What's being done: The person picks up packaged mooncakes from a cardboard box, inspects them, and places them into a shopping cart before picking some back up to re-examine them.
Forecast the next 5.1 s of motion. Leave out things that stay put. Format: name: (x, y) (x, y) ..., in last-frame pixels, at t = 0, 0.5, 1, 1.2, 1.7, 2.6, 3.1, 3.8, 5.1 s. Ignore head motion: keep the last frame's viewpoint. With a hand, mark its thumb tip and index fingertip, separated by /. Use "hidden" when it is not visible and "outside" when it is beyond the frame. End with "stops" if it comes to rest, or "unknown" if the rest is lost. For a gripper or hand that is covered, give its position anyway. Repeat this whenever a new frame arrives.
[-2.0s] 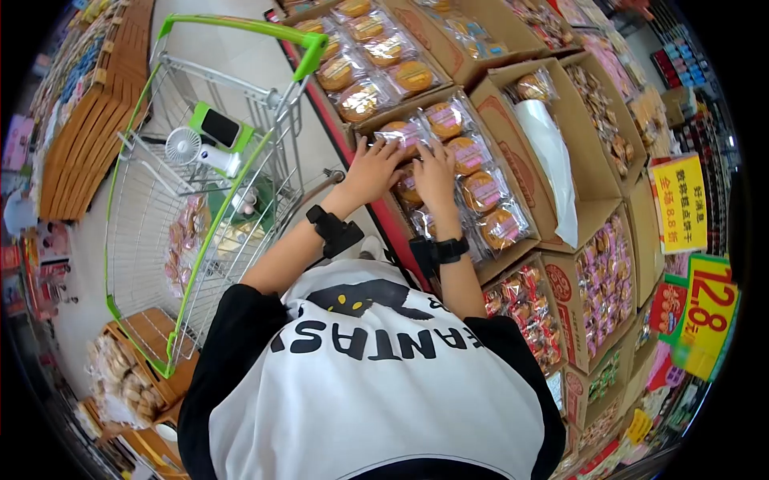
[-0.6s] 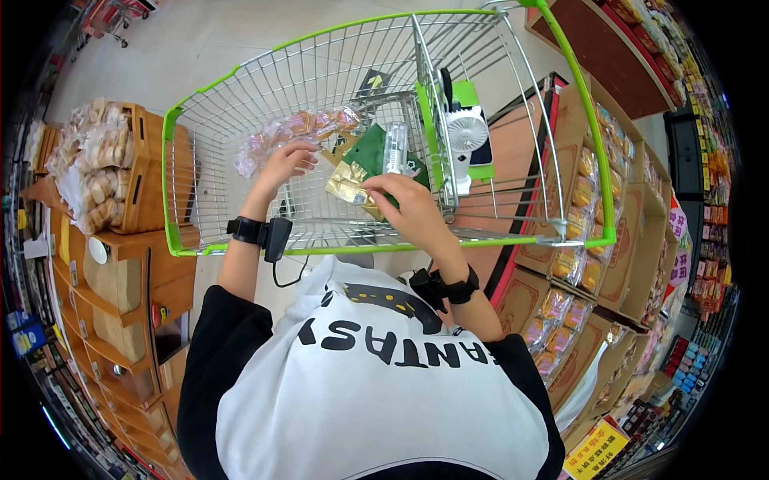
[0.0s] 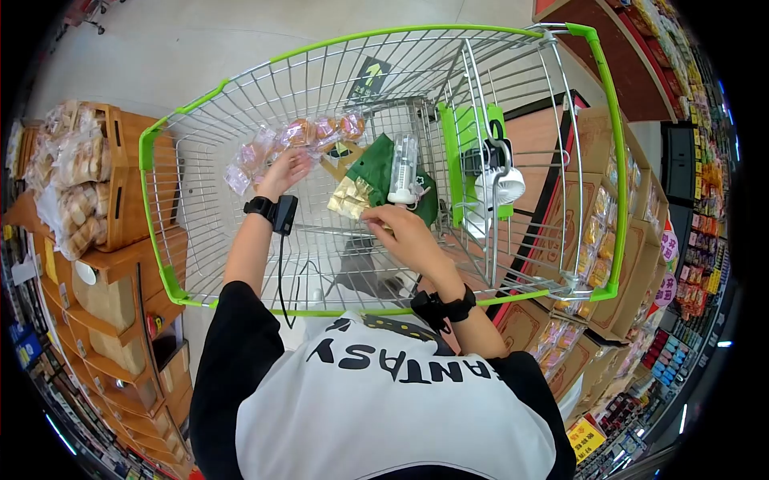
round mooncake in clear wrapper with pink label: (297, 132) (297, 132) (297, 132) (302, 131) (343, 133) (543, 336) (553, 372) (533, 363) (532, 360)
left hand: (299, 147)/(305, 149) (305, 139)/(309, 139) (308, 135)/(312, 134) (307, 132)/(310, 131) (323, 145)/(332, 128) (527, 362)/(535, 335) (550, 373)/(559, 366) (537, 360)/(546, 358) (520, 370)/(532, 370)
right hand: (373, 223)/(369, 214) (376, 210)/(373, 203) (383, 214)/(379, 205) (391, 218)/(385, 208) (407, 248)/(402, 238) (564, 355)/(568, 329) (558, 387)/(560, 376) (539, 374)/(537, 368) (529, 370)/(539, 365)

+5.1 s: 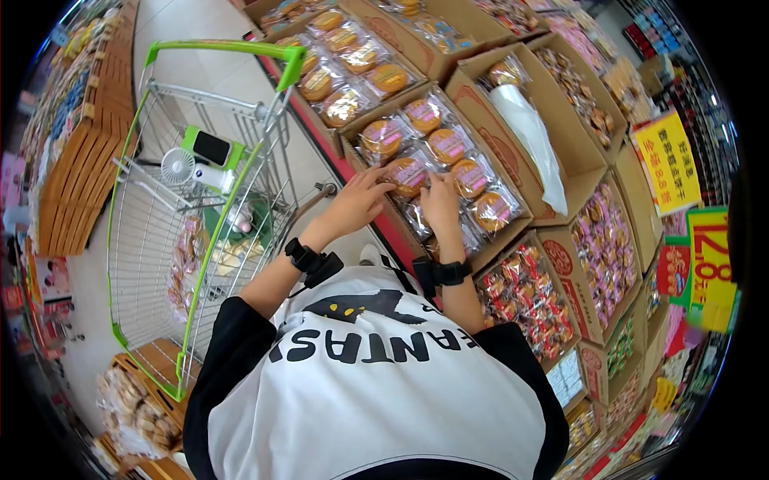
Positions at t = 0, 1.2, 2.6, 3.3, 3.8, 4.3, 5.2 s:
round mooncake in clear wrapper with pink label: (175, 276) (175, 276) (175, 276) (181, 264) (168, 252) (121, 232) (281, 174)
left hand: (381, 201)/(394, 183) (177, 233)/(179, 221) (185, 257)/(181, 250) (178, 256)/(170, 248) (158, 259)/(156, 254) (113, 256)/(109, 240) (260, 194)/(261, 167)

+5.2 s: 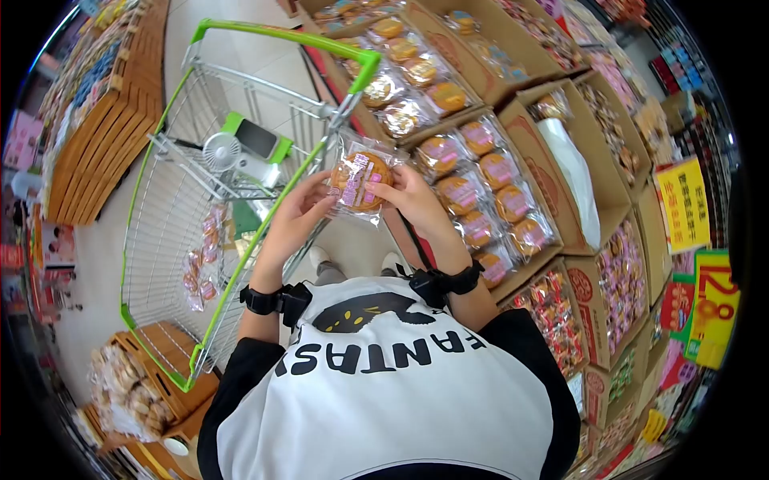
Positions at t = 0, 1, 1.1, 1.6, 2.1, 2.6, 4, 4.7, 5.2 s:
round mooncake in clear wrapper with pink label: (361, 180) (486, 229) (489, 229) (479, 229) stops
left hand: (332, 197)/(332, 169) (469, 234)/(477, 215) (470, 233)/(478, 215) (456, 250)/(473, 239) (457, 253)/(480, 247) (454, 246)/(471, 238) (162, 251)/(168, 245) (210, 231)/(215, 230) (221, 227)/(224, 223)
right hand: (370, 180)/(369, 163) (496, 228)/(499, 223) (496, 229)/(500, 223) (496, 236)/(507, 230) (496, 242)/(502, 228) (496, 236)/(504, 214) (181, 252)/(178, 250) (203, 236)/(204, 237) (210, 230)/(213, 229)

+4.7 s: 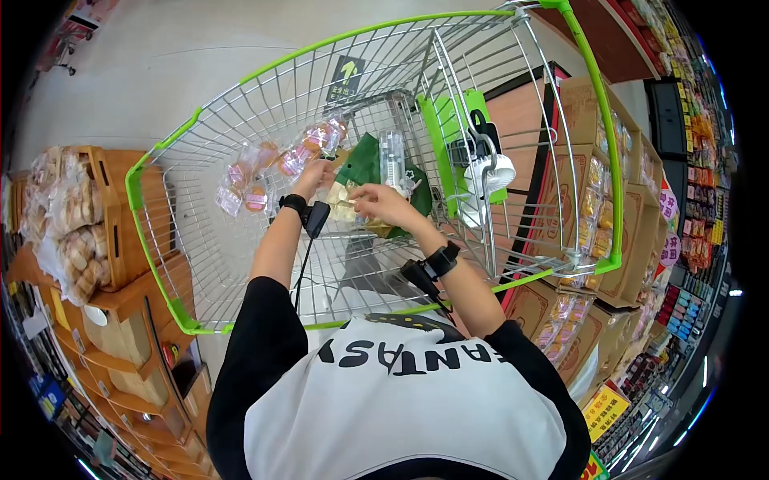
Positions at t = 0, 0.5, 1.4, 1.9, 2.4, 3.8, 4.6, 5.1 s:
round mooncake in clear wrapper with pink label: (315, 140) (319, 137) (348, 156) (400, 232) (519, 305) (528, 388) (521, 388) (519, 382)
left hand: (327, 159)/(333, 162) (333, 154)/(335, 149) (341, 159)/(356, 147) (324, 267)/(340, 229) (481, 345)/(492, 299) (526, 388)/(534, 377) (520, 395)/(527, 393) (520, 392)/(524, 391)
right hand: (358, 203)/(351, 196) (365, 195)/(362, 191) (380, 169)/(367, 179) (446, 236)/(427, 197) (544, 330)/(550, 309) (538, 395)/(540, 389) (531, 385)/(533, 384) (528, 386)/(528, 379)

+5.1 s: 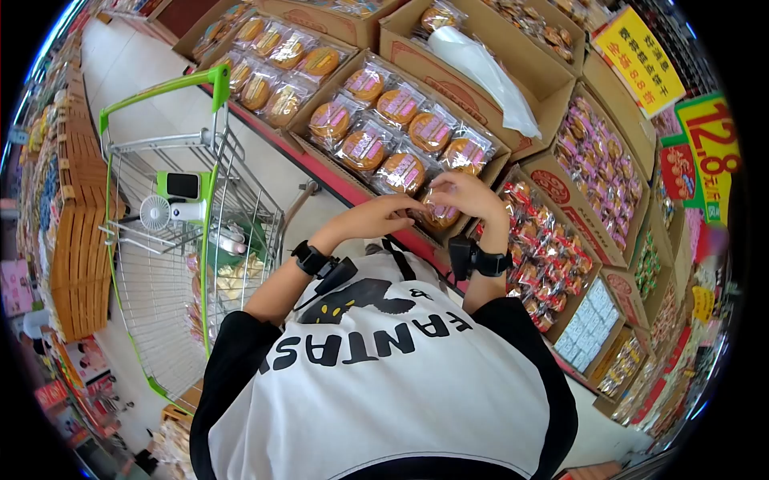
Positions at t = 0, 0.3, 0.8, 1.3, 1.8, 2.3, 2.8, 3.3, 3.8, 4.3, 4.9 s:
round mooncake in clear wrapper with pink label: hidden hidden hidden (195, 292) (195, 292) (195, 292) (195, 292) (191, 293) (153, 285) (120, 298) (164, 276)
left hand: (411, 221)/(426, 210) (326, 213)/(338, 198) (208, 275)/(210, 261) (158, 319)/(160, 309) (165, 310)/(168, 305) (192, 298)/(197, 296) (200, 290)/(202, 286) (193, 291)/(193, 287) (153, 295)/(151, 285) (119, 327)/(122, 314) (121, 323)/(135, 312)
right hand: (433, 195)/(432, 188) (354, 197)/(353, 194) (235, 245)/(238, 242) (172, 306)/(175, 302) (157, 305)/(159, 303) (172, 296)/(176, 295) (178, 290)/(183, 290) (168, 290)/(172, 290) (163, 291)/(167, 286) (148, 288)/(149, 280) (187, 274)/(165, 254)

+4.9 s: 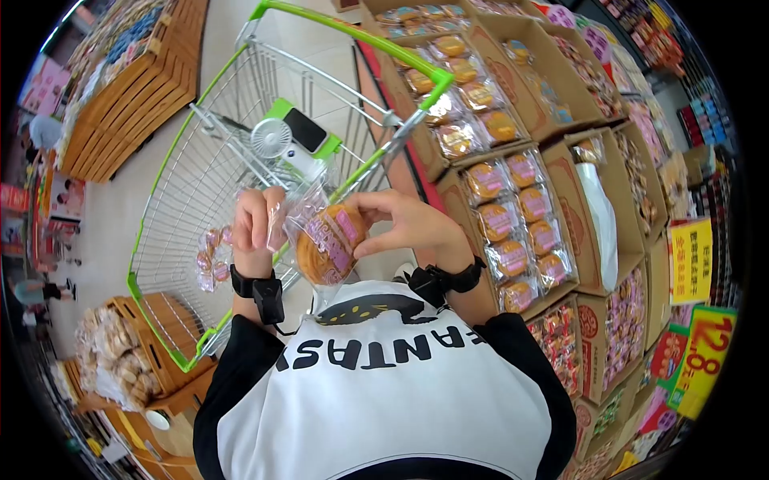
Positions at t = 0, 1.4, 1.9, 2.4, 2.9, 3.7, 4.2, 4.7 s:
round mooncake in clear wrapper with pink label: (328, 241) (527, 169) stops
left hand: (223, 255)/(251, 253) (509, 193)/(526, 177) (510, 192)/(518, 173) (510, 190)/(518, 172) (447, 201)/(455, 196) (232, 234)/(239, 224) (195, 213)/(202, 209) (240, 215)/(246, 214)
right hand: (359, 256)/(334, 216) (526, 171)/(526, 173) (534, 185)/(541, 177) (521, 188)/(532, 175) (491, 193)/(486, 183) (279, 240)/(264, 240) (229, 228)/(223, 228) (228, 217)/(227, 217)

